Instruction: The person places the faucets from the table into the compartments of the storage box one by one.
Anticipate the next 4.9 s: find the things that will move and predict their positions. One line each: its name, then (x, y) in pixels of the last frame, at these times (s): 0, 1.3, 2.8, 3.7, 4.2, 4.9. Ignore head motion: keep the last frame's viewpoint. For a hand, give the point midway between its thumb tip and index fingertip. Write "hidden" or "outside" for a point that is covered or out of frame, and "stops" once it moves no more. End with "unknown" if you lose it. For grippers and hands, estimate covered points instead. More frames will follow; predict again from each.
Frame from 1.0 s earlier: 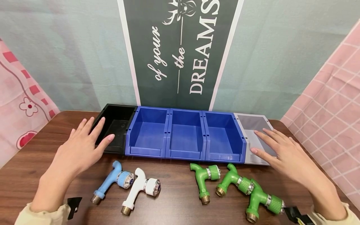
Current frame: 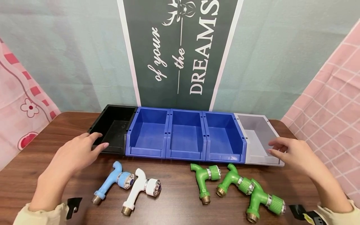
left hand: (106, 141) (103, 149) (107, 179) (106, 192) (106, 194) (102, 193)
right hand: (275, 150) (288, 143) stops

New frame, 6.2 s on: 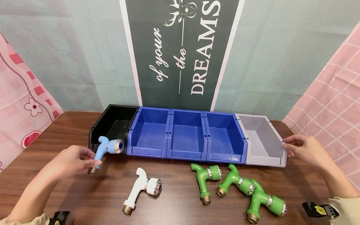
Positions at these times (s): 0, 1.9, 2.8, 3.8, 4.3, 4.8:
light blue faucet: (104, 149) (113, 126) (117, 127) (118, 132) stops
left hand: (99, 164) (112, 138) (115, 136) (112, 133) stops

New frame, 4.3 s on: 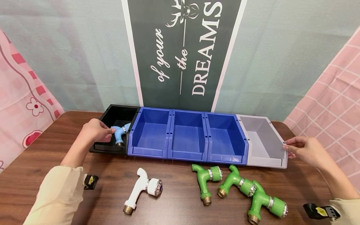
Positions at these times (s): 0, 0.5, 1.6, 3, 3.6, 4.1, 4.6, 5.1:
left hand: (113, 133) (114, 133) (120, 146) (132, 177) (136, 190) (135, 201) (133, 204) (131, 202)

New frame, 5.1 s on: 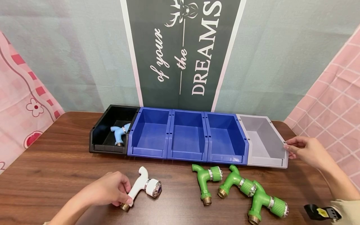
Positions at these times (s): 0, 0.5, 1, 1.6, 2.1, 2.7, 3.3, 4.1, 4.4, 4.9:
white faucet: (142, 184) (142, 184) (142, 184) (143, 184) (143, 183) (142, 174) (141, 162) (143, 147) (144, 143) (146, 136)
left hand: (131, 203) (131, 204) (131, 203) (131, 202) (132, 200) (130, 190) (132, 179) (136, 163) (138, 158) (142, 149)

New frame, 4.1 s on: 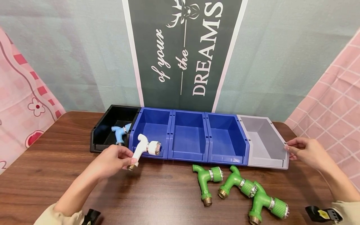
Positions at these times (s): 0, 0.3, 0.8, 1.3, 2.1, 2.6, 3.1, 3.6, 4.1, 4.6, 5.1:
white faucet: (143, 148) (145, 143) (147, 136) (148, 130) (152, 123) (152, 124) (153, 124) (153, 134) stops
left hand: (137, 163) (139, 158) (143, 149) (145, 142) (149, 133) (151, 133) (151, 133) (151, 133) (150, 132) (145, 130) (131, 130)

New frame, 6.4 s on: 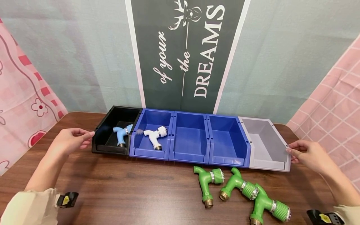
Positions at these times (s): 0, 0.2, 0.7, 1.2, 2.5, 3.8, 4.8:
right hand: (294, 151) (294, 151) (294, 151) (294, 151) (294, 151) (290, 183) (290, 210)

